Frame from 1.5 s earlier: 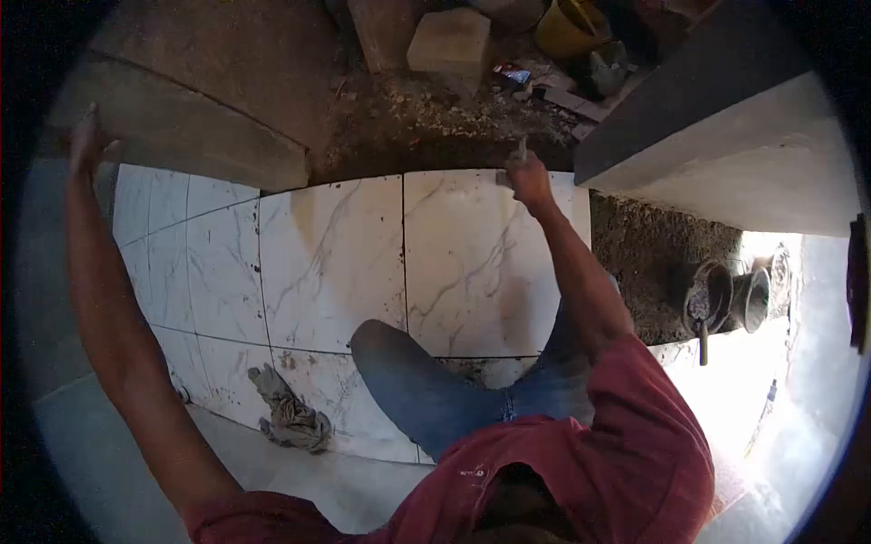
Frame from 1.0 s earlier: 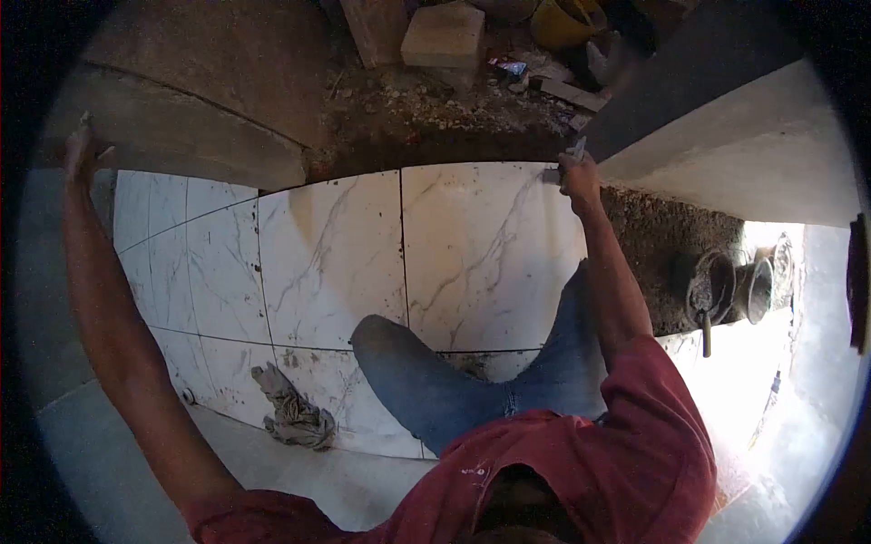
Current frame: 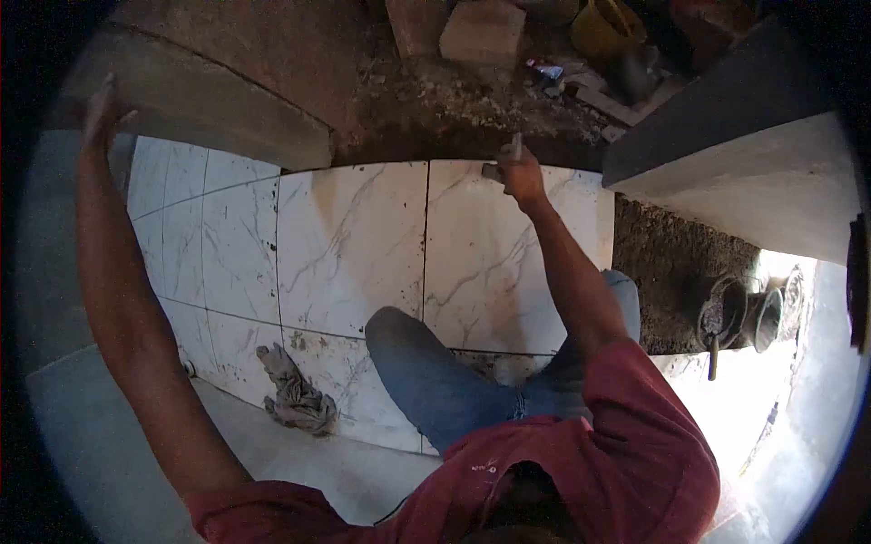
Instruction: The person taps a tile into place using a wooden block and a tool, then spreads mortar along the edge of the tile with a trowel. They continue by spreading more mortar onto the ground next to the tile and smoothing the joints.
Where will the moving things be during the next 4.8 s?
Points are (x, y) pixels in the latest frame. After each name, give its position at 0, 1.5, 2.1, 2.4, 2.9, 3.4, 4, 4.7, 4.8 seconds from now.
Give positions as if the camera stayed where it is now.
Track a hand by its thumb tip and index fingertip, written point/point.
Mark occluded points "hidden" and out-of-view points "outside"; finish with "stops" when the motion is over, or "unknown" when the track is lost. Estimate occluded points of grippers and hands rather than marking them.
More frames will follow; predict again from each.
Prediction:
hammer with wooden handle: (502, 166) (584, 180) (478, 168) (459, 163) (520, 173) (599, 214) (593, 209) (592, 197) (596, 196)
left hand: (115, 70)/(121, 76) (117, 68)/(122, 71) (110, 73)/(114, 73) (111, 72)/(112, 72) (119, 77)/(118, 76) (161, 90)/(153, 87) (290, 183)/(280, 159) (363, 319)/(354, 296) (373, 304)/(368, 280)
right hand: (498, 149)/(501, 151) (583, 167)/(585, 166) (477, 156)/(479, 152) (449, 159)/(452, 150) (519, 159)/(521, 160) (599, 196)/(600, 199) (587, 190)/(593, 206) (580, 188)/(582, 187) (589, 179)/(590, 180)

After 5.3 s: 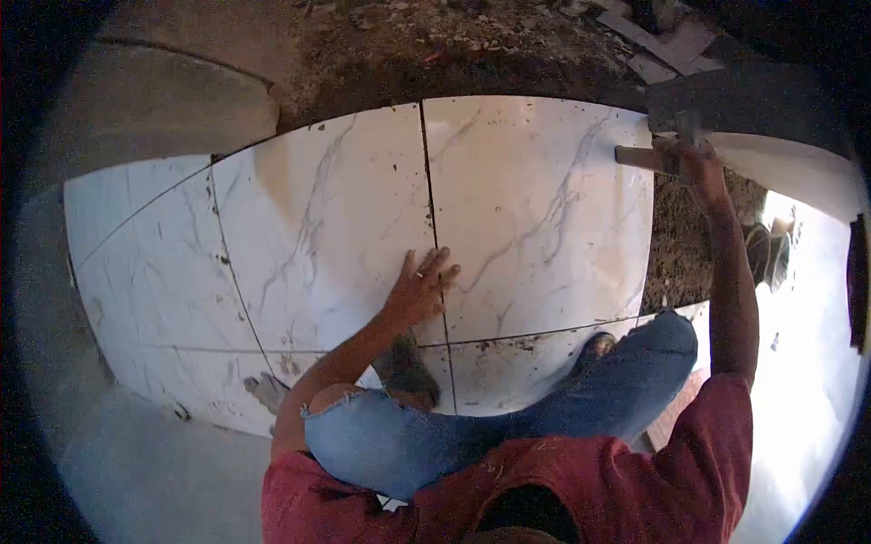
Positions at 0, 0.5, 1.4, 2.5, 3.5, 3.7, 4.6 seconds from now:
hammer with wooden handle: (657, 159) (662, 154) (426, 10) (436, 28) (565, 266) (557, 283) (342, 313)
left hand: (441, 307)/(457, 266) (431, 271)/(441, 232) (430, 201)/(435, 163) (431, 207)/(436, 165) (433, 201)/(437, 154) (430, 199)/(435, 153) (404, 182)/(432, 164)
right hand: (682, 140)/(667, 137) (692, 126)/(683, 118) outside outside (516, 303)/(518, 251) (496, 314)/(505, 265) (284, 342)/(284, 290)

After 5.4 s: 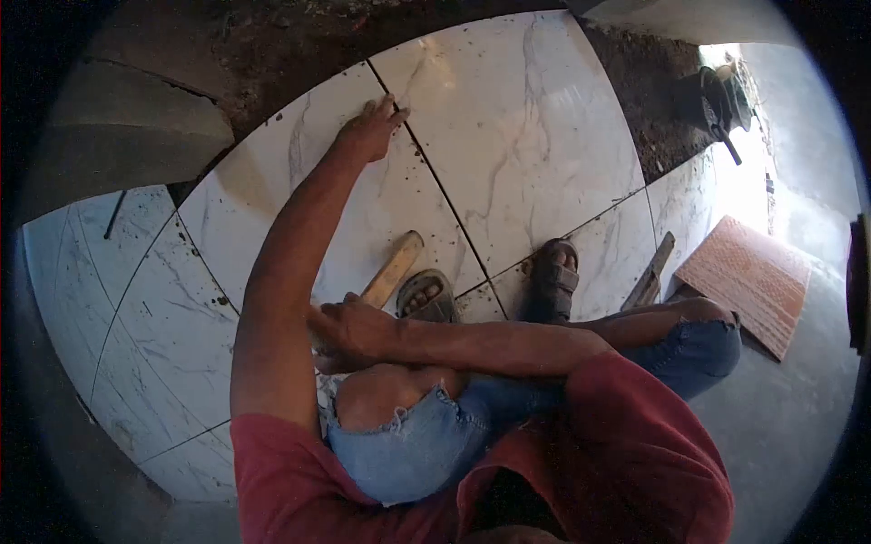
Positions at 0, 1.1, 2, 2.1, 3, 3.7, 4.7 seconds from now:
hammer with wooden handle: (374, 294) (430, 237) (705, 179) (698, 183) (666, 190) (604, 227) (648, 103)
left hand: (376, 133)/(408, 111) (363, 132)/(401, 107) (468, 242)/(462, 192) stops
right hand: (335, 341)/(312, 294) (403, 277)/(371, 223) (730, 171)/(724, 162) (720, 166)/(714, 156) (690, 185)/(687, 155) (616, 219)/(597, 170) (684, 78)/(678, 68)

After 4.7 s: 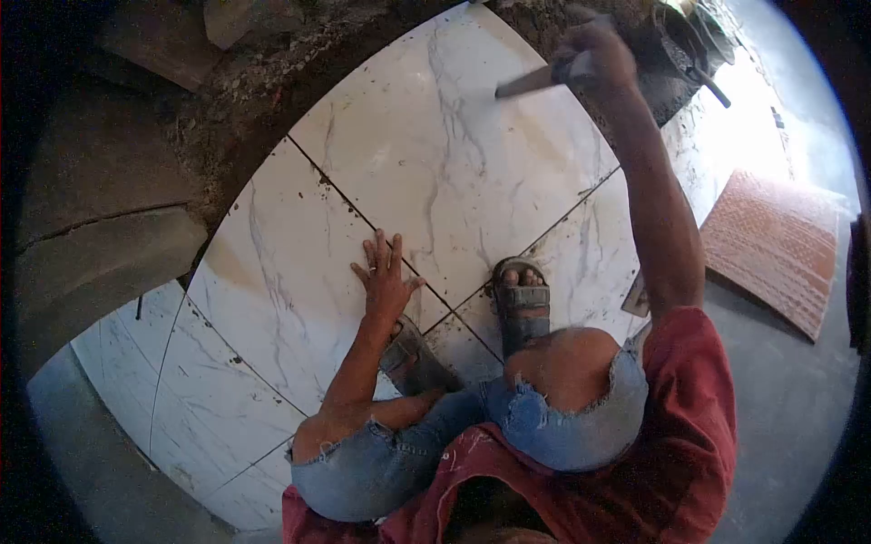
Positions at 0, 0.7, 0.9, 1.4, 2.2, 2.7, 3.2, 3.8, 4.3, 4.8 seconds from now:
hammer with wooden handle: (548, 76) (497, 31) (478, 18) (400, 21) (313, 95) (392, 28) (451, 1) (367, 19) (302, 78) (290, 89)
right hand: (580, 24)/(570, 14) outside outside outside (283, 41)/(279, 37) outside outside outside (282, 37)/(274, 24) (259, 58)/(254, 44)

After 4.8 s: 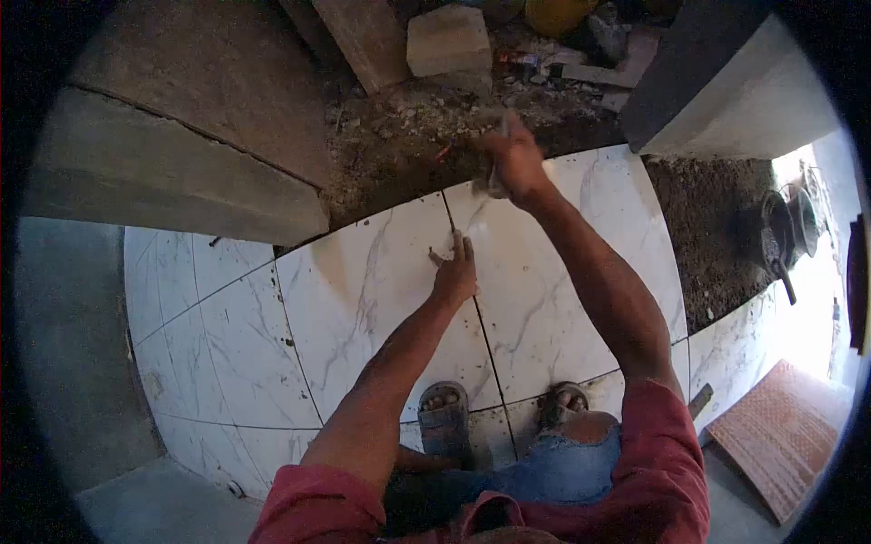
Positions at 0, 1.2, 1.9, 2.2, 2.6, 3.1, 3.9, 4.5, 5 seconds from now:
hammer with wooden handle: (491, 177) (526, 290) (520, 368) (527, 304) (512, 240) (491, 186) (485, 174) (488, 181) (499, 196)
left hand: (476, 287)/(465, 234) (476, 285)/(446, 236) (475, 289)/(447, 239) (478, 289)/(443, 240) (474, 283)/(428, 240) stops
right hand: (480, 136)/(477, 116) (526, 257)/(518, 224) (531, 353)/(518, 317) (557, 273)/(545, 243) (507, 208)/(499, 194) (481, 145)/(482, 152) (498, 131)/(499, 151) (501, 138)/(495, 144) (489, 161)/(486, 154)

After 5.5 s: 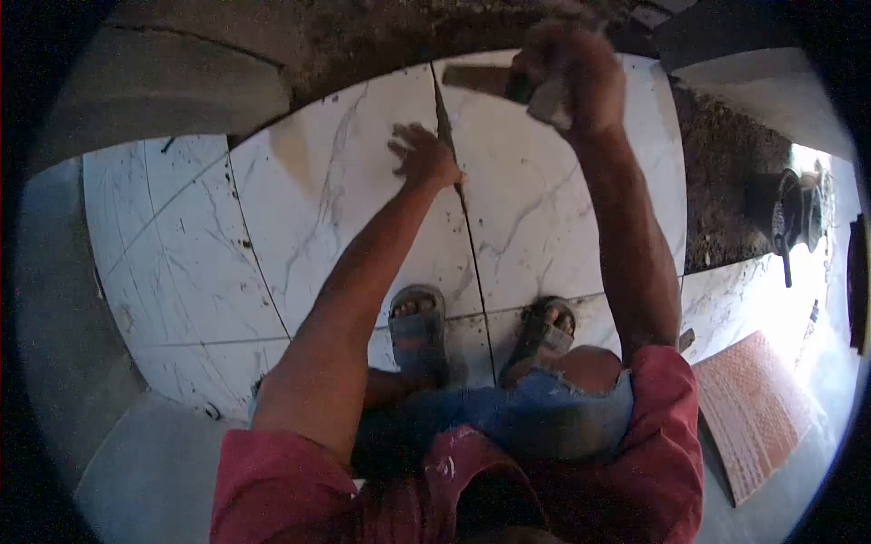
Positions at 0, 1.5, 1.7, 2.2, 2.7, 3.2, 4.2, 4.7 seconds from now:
hammer with wooden handle: (513, 84) (548, 201) (545, 222) (543, 233) (535, 160) (521, 107) (515, 81) (520, 82)
right hand: (549, 27)/(529, 20) (578, 162)/(563, 126) (562, 183)/(548, 150) (569, 188)/(550, 157) (544, 129)/(553, 107) (533, 48)/(525, 46) (558, 11)/(535, 23) (549, 30)/(550, 24)

